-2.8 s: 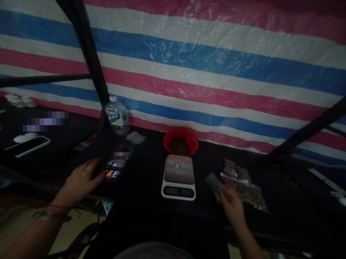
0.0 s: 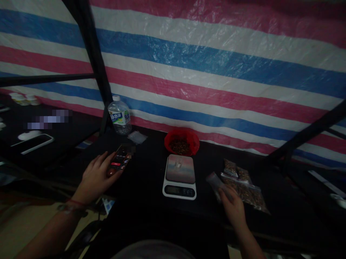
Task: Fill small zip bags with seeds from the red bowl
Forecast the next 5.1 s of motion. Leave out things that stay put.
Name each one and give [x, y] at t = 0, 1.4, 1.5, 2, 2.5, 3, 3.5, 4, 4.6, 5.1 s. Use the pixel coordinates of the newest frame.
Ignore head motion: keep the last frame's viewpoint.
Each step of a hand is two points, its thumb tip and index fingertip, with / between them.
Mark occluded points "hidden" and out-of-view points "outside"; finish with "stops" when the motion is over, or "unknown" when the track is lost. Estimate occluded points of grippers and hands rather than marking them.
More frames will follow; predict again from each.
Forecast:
stack of empty clear zip bags: [215, 183] [210, 185] [208, 187] stops
small clear zip bag of seeds: [231, 184] [226, 179] [224, 176] [219, 186] [214, 184] [218, 181] [207, 150] [188, 134] [184, 138] [189, 133]
left hand: [120, 170]/[115, 155] [214, 175]/[218, 172] [218, 175]/[223, 168] [215, 183]/[212, 182] [218, 195]/[212, 196] [225, 185]/[216, 186] [213, 150]/[205, 150] [192, 129]/[190, 135] [183, 130]/[182, 134] [179, 122]/[180, 127]
right hand: [220, 189]/[218, 187] [224, 183]/[228, 176] [225, 182]/[227, 171] [223, 193]/[220, 174] [210, 198]/[210, 200] [212, 188]/[215, 194] [201, 153]/[205, 157] [190, 133]/[190, 139] [193, 132]/[191, 127] [191, 139]/[190, 135]

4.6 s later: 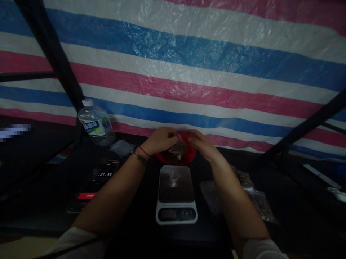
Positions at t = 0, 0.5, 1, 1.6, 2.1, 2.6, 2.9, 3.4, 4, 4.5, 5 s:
stack of empty clear zip bags: [210, 197] [210, 197] [210, 197] [210, 197] [210, 197] [210, 197] [210, 197] [210, 197] [208, 191] [215, 188] [221, 193]
small clear zip bag of seeds: [178, 147] [183, 139] [178, 141] [179, 144] [178, 140] [187, 134] [207, 164] [217, 195] [214, 192] hidden hidden
left hand: [176, 138]/[175, 143] [171, 127]/[173, 133] [175, 141]/[177, 139] [172, 137]/[173, 135] [170, 135]/[173, 135] [182, 134]/[182, 135] [206, 154]/[202, 158] [216, 185]/[215, 183] [211, 183]/[212, 181] [211, 191]/[214, 173] [217, 192]/[220, 183]
right hand: [188, 138]/[185, 132] [186, 146]/[184, 141] [186, 140]/[185, 139] [187, 138]/[183, 137] [186, 139]/[183, 138] [195, 142]/[194, 135] [216, 165]/[216, 168] [227, 199]/[225, 201] [220, 199]/[217, 182] [230, 204]/[224, 194] [229, 203]/[223, 199]

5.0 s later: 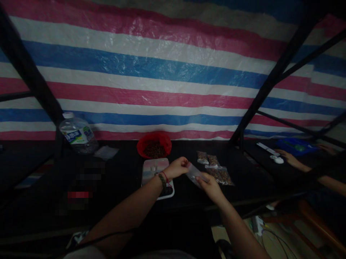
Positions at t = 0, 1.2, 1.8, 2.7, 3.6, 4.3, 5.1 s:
stack of empty clear zip bags: [195, 175] [187, 181] stops
small clear zip bag of seeds: [214, 173] [162, 143] [154, 135] [159, 143] [159, 144] [159, 143] [150, 140]
left hand: [188, 172]/[190, 165] [157, 140]/[157, 146] [155, 131]/[155, 136] [160, 140]/[160, 146] [157, 145]/[157, 149] [159, 142]/[159, 143] [153, 137]/[153, 133]
right hand: [196, 177]/[193, 177] [168, 146]/[163, 140] [156, 136]/[154, 133] [158, 145]/[160, 149] [162, 141]/[165, 146] [162, 144]/[157, 145] [155, 140]/[153, 140]

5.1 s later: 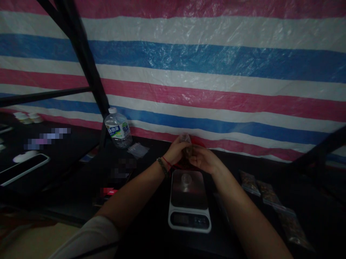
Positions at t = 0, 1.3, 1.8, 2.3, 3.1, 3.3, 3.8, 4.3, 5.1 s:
stack of empty clear zip bags: [222, 207] [222, 207] [222, 207] [222, 207] [222, 207] [230, 211] [231, 209] [240, 204] [246, 210]
small clear zip bag of seeds: [187, 147] [187, 145] [188, 144] [215, 154] [243, 200] [232, 203] hidden hidden hidden
left hand: [191, 145]/[191, 139] [181, 142]/[182, 140] [180, 142]/[183, 141] [206, 155]/[204, 140] [236, 197]/[242, 193] [232, 199]/[234, 194] [233, 206]/[235, 201] [237, 215]/[234, 185] [233, 204]/[238, 200]
right hand: [192, 148]/[189, 147] [192, 138]/[187, 136] [192, 136]/[187, 134] [227, 150]/[225, 145] [249, 214]/[247, 199] [238, 211]/[235, 195] [235, 210]/[234, 198] [256, 219]/[248, 210] [251, 217]/[253, 202]

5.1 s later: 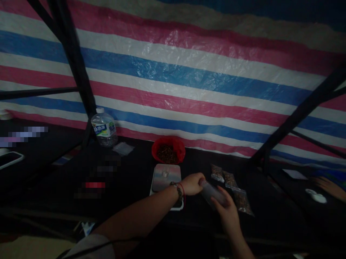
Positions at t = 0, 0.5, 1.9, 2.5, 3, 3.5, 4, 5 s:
stack of empty clear zip bags: [212, 194] [207, 193] [199, 197] stops
small clear zip bag of seeds: [217, 173] [217, 173] [214, 168] [189, 144] [174, 134] [172, 136] [172, 144] [172, 143]
left hand: [201, 188]/[205, 185] [205, 197]/[207, 191] [207, 190]/[211, 185] [178, 147]/[177, 150] [177, 137]/[174, 138] [172, 136]/[172, 140] [173, 145]/[172, 148] [170, 135]/[167, 139]
right hand: [213, 196]/[217, 186] [207, 200]/[207, 191] [211, 174]/[208, 164] [196, 142]/[196, 144] [177, 134]/[175, 135] [172, 140]/[171, 135] [173, 148]/[170, 150] [175, 149]/[173, 145]

